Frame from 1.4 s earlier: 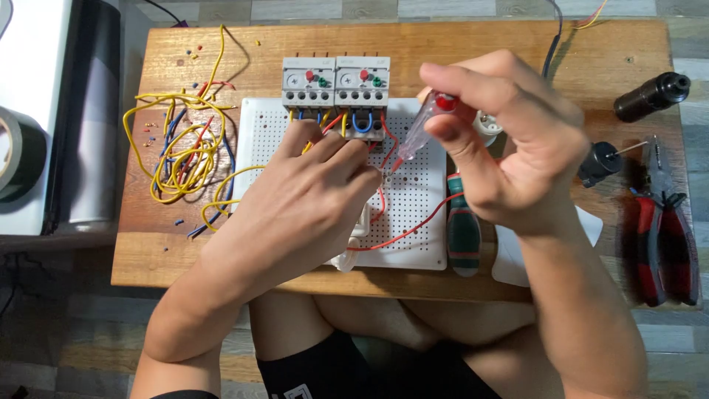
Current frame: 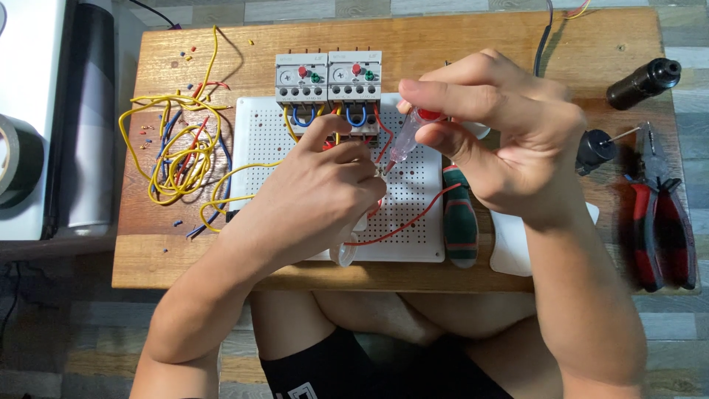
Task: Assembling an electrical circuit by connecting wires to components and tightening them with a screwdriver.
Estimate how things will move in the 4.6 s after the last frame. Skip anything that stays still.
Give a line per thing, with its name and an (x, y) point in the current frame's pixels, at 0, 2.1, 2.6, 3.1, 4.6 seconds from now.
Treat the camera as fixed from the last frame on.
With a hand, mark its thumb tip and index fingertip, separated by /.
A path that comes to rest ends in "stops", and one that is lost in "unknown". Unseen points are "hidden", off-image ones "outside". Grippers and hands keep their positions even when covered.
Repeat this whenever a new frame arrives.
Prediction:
clear red-capped tester screwdriver: (404, 141) hidden (415, 140) (416, 134) (416, 161)
short blue wire: hidden (387, 199) (386, 197) (389, 197) (341, 204)
left hand: (373, 206)/(362, 201) (372, 215)/(378, 223) (373, 213)/(377, 220) (376, 213)/(378, 221) (350, 209)/(353, 211)

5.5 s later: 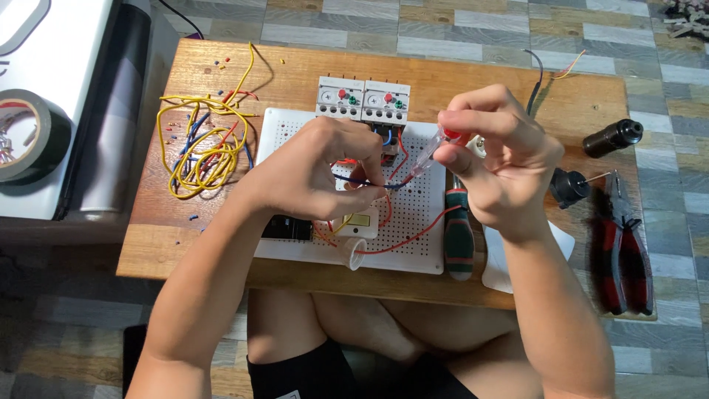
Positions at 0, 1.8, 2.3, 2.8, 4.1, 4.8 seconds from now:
clear red-capped tester screwdriver: (427, 156) (436, 136) (418, 136) hidden (368, 111) (411, 129)
short blue wire: (363, 183) (369, 189) (397, 200) (392, 195) (393, 190) (390, 187)
left hand: (371, 196)/(369, 191) (377, 197)/(375, 198) (383, 213)/(383, 217) (377, 205)/(383, 214) (381, 203)/(384, 212) (381, 198)/(380, 205)
right hand: (431, 153)/(445, 126) (459, 113)/(455, 97) (445, 109)/(457, 135) unknown

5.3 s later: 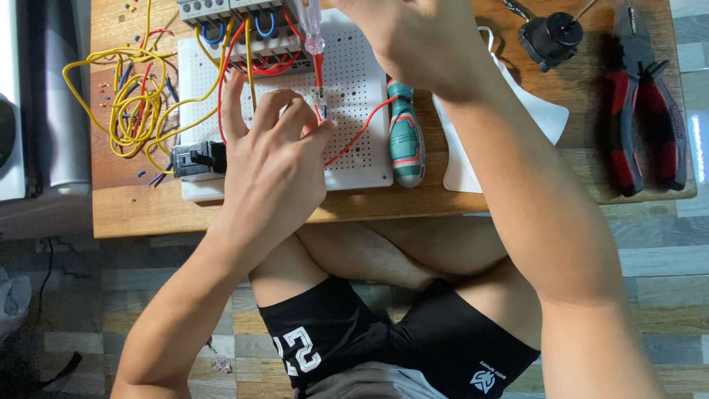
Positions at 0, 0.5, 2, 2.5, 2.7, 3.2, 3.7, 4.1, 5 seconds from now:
clear red-capped tester screwdriver: (319, 32) (321, 30) (318, 34) (318, 34) (317, 38) (316, 45) (316, 45) (317, 43) (306, 46)
short blue wire: (325, 113) (326, 129) hidden hidden hidden hidden (328, 121) stops
left hand: (320, 138)/(327, 132) (325, 131)/(335, 97) (316, 156)/(330, 94) (320, 154)/(331, 94) (320, 159)/(327, 114) (321, 159)/(322, 124) (331, 162)/(321, 151) (335, 168)/(325, 152) (335, 168)/(326, 152)

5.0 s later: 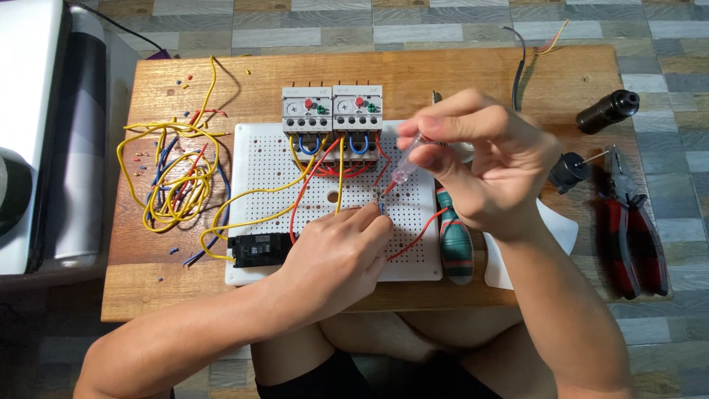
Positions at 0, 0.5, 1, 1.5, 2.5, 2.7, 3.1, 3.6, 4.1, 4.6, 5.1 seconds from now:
left hand: (379, 250)/(377, 237) (379, 247)/(376, 237) (378, 247)/(376, 238) (379, 249)/(376, 238) (380, 246)/(375, 235) (378, 243)/(374, 235) (382, 239)/(375, 235) (380, 240)/(380, 229) (380, 245)/(381, 233) (382, 239)/(380, 229) (383, 236)/(381, 229)
right hand: (413, 156)/(429, 138) (408, 161)/(426, 149) (404, 163)/(412, 146) (411, 153)/(422, 135) (396, 165)/(410, 146) (408, 159)/(419, 137) (417, 152)/(427, 134) (396, 167)/(417, 135) (406, 160)/(418, 141) (415, 165)/(430, 146) (412, 164)/(428, 149)

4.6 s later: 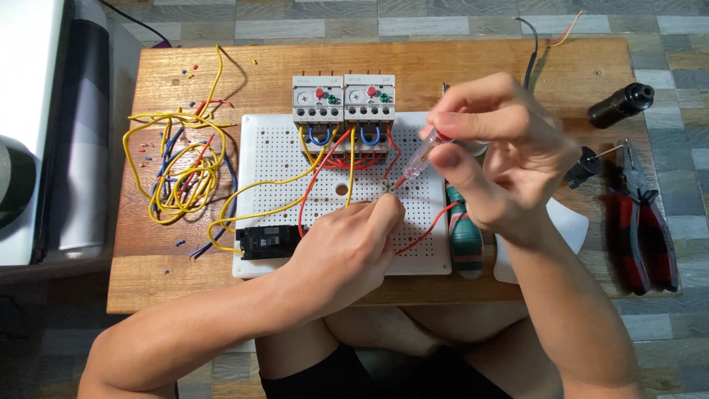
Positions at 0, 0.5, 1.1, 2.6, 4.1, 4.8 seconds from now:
clear red-capped tester screwdriver: (419, 160) (417, 161) (415, 162) (408, 160) (402, 161) (402, 159)
right hand: (428, 157)/(445, 138) (426, 156)/(443, 140) (419, 169)/(441, 141) (411, 157)/(434, 132) (402, 155)/(415, 129) (402, 153)/(417, 127)

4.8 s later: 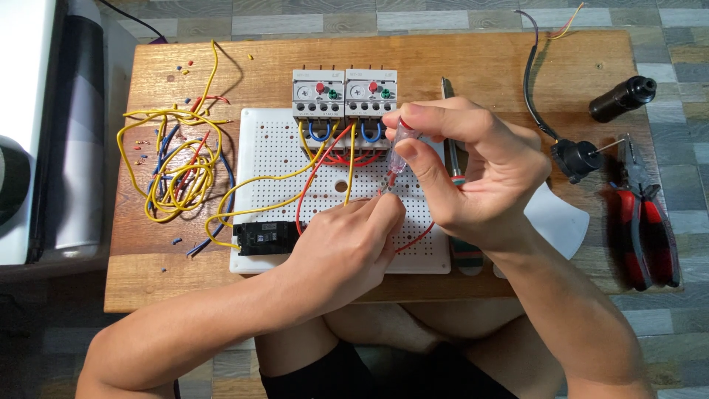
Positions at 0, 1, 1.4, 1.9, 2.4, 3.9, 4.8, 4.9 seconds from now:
clear red-capped tester screwdriver: (398, 155) (413, 145) (414, 150) (405, 162) (432, 149) (451, 192) hidden hidden
left hand: (389, 232)/(388, 225) (399, 234)/(394, 220) (399, 233)/(396, 217) (394, 235)/(397, 220) (394, 236)/(393, 223) (387, 222)/(397, 191) (396, 227)/(385, 153) (393, 229)/(386, 153)
right hand: (398, 149)/(412, 122) (412, 137)/(433, 98) (407, 146)/(438, 105) (399, 148)/(424, 119) (446, 132)/(486, 98) (440, 152)/(436, 138) (410, 230)/(392, 226) (415, 229)/(396, 222)

